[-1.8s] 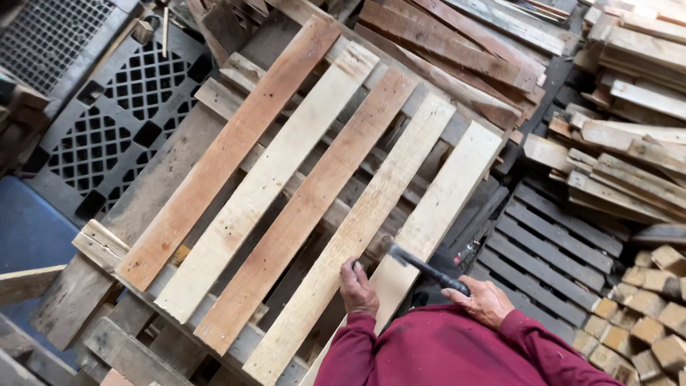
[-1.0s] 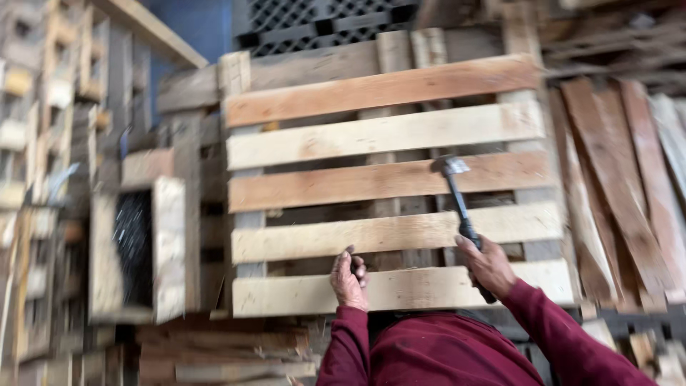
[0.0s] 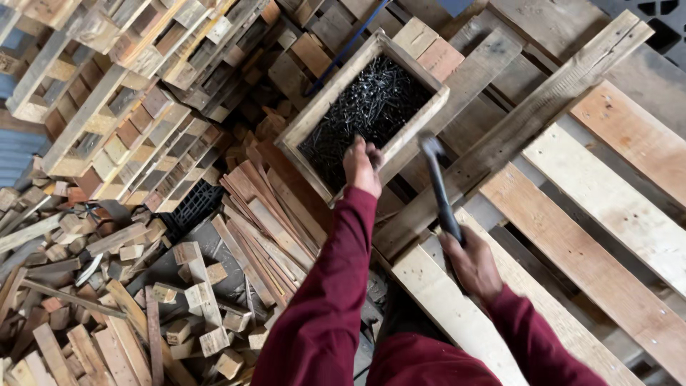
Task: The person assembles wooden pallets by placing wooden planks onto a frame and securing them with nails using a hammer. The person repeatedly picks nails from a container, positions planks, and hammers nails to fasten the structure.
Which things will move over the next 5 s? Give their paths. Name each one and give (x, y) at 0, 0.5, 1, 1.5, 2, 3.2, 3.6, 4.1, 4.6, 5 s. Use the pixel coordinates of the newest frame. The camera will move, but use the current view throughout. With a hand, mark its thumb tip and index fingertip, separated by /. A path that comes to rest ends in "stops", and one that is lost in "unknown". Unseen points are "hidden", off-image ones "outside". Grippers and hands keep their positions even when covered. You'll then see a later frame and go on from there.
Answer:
claw hammer with black grip: (443, 204) (381, 136) (387, 158) stops
five-slat wooden pallet with blocks: (600, 273) (600, 273) (600, 273) (572, 309) (601, 311) outside outside (640, 283) (634, 273) (625, 273)
left hand: (355, 130)/(363, 136) (349, 191)/(347, 183) (489, 292)/(493, 283) outside/(497, 374) (522, 385)/(486, 370) unknown
right hand: (443, 237)/(445, 238) (371, 186)/(375, 168) (514, 281)/(507, 271) outside outside outside outside outside outside outside

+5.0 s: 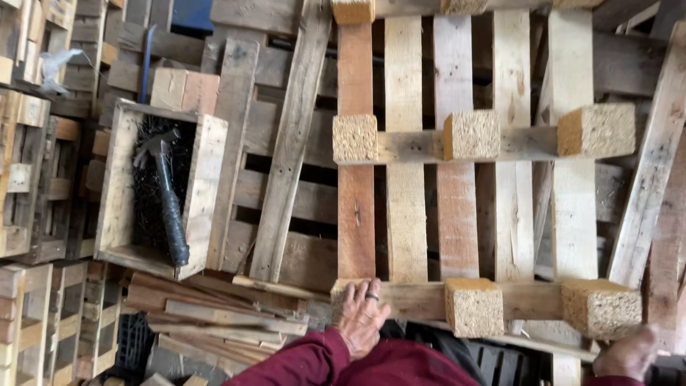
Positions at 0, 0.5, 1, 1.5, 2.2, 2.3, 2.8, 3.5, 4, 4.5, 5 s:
claw hammer with black grip: (169, 199) (169, 199) (169, 199) (169, 199) (169, 199) (169, 199) (169, 199) (169, 199) (169, 199) (172, 189) (369, 212)
five-slat wooden pallet with blocks: (459, 148) (453, 155) (436, 164) (419, 167) (407, 129) (407, 130) (397, 151) (382, 192) (401, 122) stops
left hand: (367, 321)/(377, 309) (371, 212)/(352, 143) (336, 176)/(360, 120) (310, 175)/(335, 121) (315, 136)/(316, 79) (311, 137)/(317, 80) (377, 199)/(367, 172) (392, 256)/(377, 247) (196, 232)/(165, 234) (214, 228)/(201, 238) (295, 145)/(261, 99)
right hand: (649, 318)/(634, 303) (610, 281)/(614, 287) (568, 284)/(573, 288) (537, 312)/(541, 309) (520, 272)/(522, 281) (520, 272)/(522, 281) (519, 269)/(517, 273) (498, 257)/(490, 261) (491, 242)/(496, 242) (292, 249)/(287, 243) (368, 215)/(372, 224)

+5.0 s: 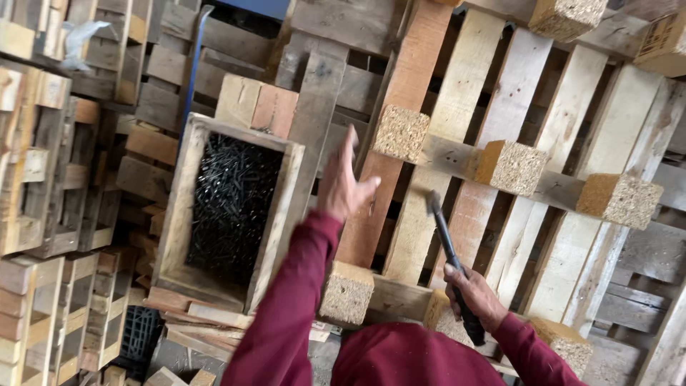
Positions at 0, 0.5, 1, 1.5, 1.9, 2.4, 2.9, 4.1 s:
claw hammer with black grip: (452, 263) (441, 198) (504, 210) (466, 225) (483, 223) (481, 219) (445, 259) (459, 224)
left hand: (377, 182)/(352, 133) (385, 171)/(384, 106) (396, 105)/(380, 79) (393, 103)/(385, 107) (391, 100)/(386, 112) (392, 98)/(386, 107) (389, 100)/(385, 113) (388, 100)/(379, 109)
right hand: (446, 263)/(445, 269) (445, 218)/(443, 232) (496, 250)/(499, 257) (466, 250)/(473, 253) (481, 231)/(475, 248) (480, 231)/(470, 246) (463, 275)/(470, 267) (459, 243)/(457, 259)

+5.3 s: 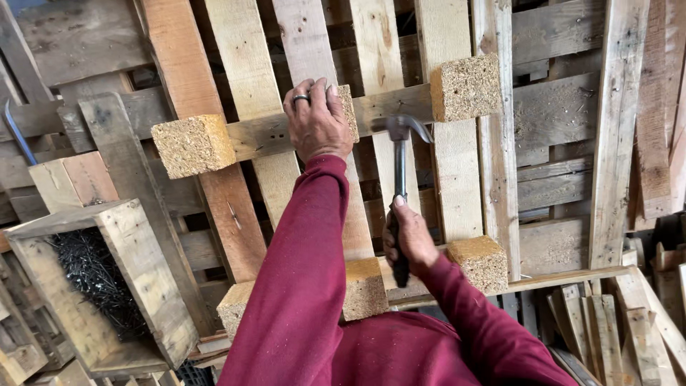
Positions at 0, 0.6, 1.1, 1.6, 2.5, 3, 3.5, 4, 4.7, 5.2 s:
claw hammer with black grip: (400, 193) (421, 173) (421, 164) (517, 109) (483, 315) (429, 362) (438, 346) (445, 338) (454, 290) (472, 295)
left hand: (331, 90)/(323, 81) (331, 87)/(323, 72) (332, 88)/(324, 76) (331, 83)/(326, 74) (354, 172)/(336, 151) (367, 240)/(362, 241) (370, 235)/(364, 235) (364, 236)/(361, 232) (369, 227)/(367, 230) (372, 221)/(368, 222)
right hand: (409, 193)/(401, 221) (422, 198)/(433, 205) (434, 190)/(449, 177) (481, 170)/(469, 172) (479, 339)/(473, 347) (458, 367)/(475, 354) (454, 355)/(466, 347) (465, 345)/(484, 338) (462, 316)/(457, 325) (471, 318)/(464, 326)

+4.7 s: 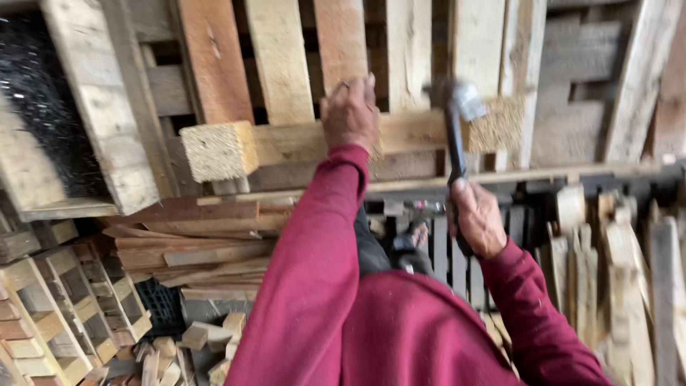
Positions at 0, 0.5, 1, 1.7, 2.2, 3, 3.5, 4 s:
claw hammer with black grip: (458, 163) (474, 184) (446, 186) (329, 253) (333, 249) (353, 170) (349, 186) (333, 126)
left hand: (371, 80)/(367, 92) (374, 75)/(368, 84) (211, 99)/(207, 99) (197, 111)/(194, 107) (199, 109)/(194, 103) (196, 108)/(191, 102) (196, 116)/(190, 107) (205, 127)/(205, 120)
right hand: (465, 188)/(456, 206) (471, 207)/(461, 222) (437, 218)/(440, 218) (348, 264)/(356, 234) (350, 250)/(354, 228) (360, 190)/(364, 209) (357, 207)/(363, 222) (370, 156)/(382, 144)

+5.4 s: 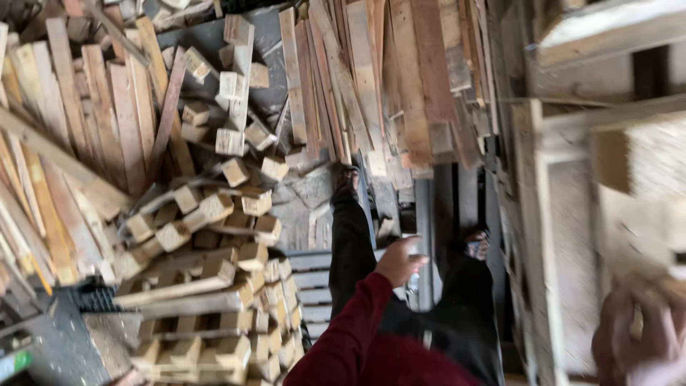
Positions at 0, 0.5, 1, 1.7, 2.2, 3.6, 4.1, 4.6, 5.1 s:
rough-edged pale plank: (341, 75) (341, 75) (342, 99) (356, 127) (346, 123) outside outside outside outside
smooth tan plank: (366, 80) (366, 80) (370, 90) (368, 129) (358, 132) outside outside outside outside
reddish-brown plank: (377, 54) (377, 54) (380, 64) (373, 70) (362, 114) outside outside outside outside
left hand: (426, 258)/(419, 239) (375, 137)/(348, 136) (374, 160)/(365, 157) (373, 190)/(372, 185) (354, 166)/(366, 172) outside outside outside outside
right hand: (601, 299)/(595, 293) (369, 130)/(380, 125) (361, 133)/(377, 126) (381, 144)/(385, 142) (366, 177)/(368, 182) outside outside outside outside

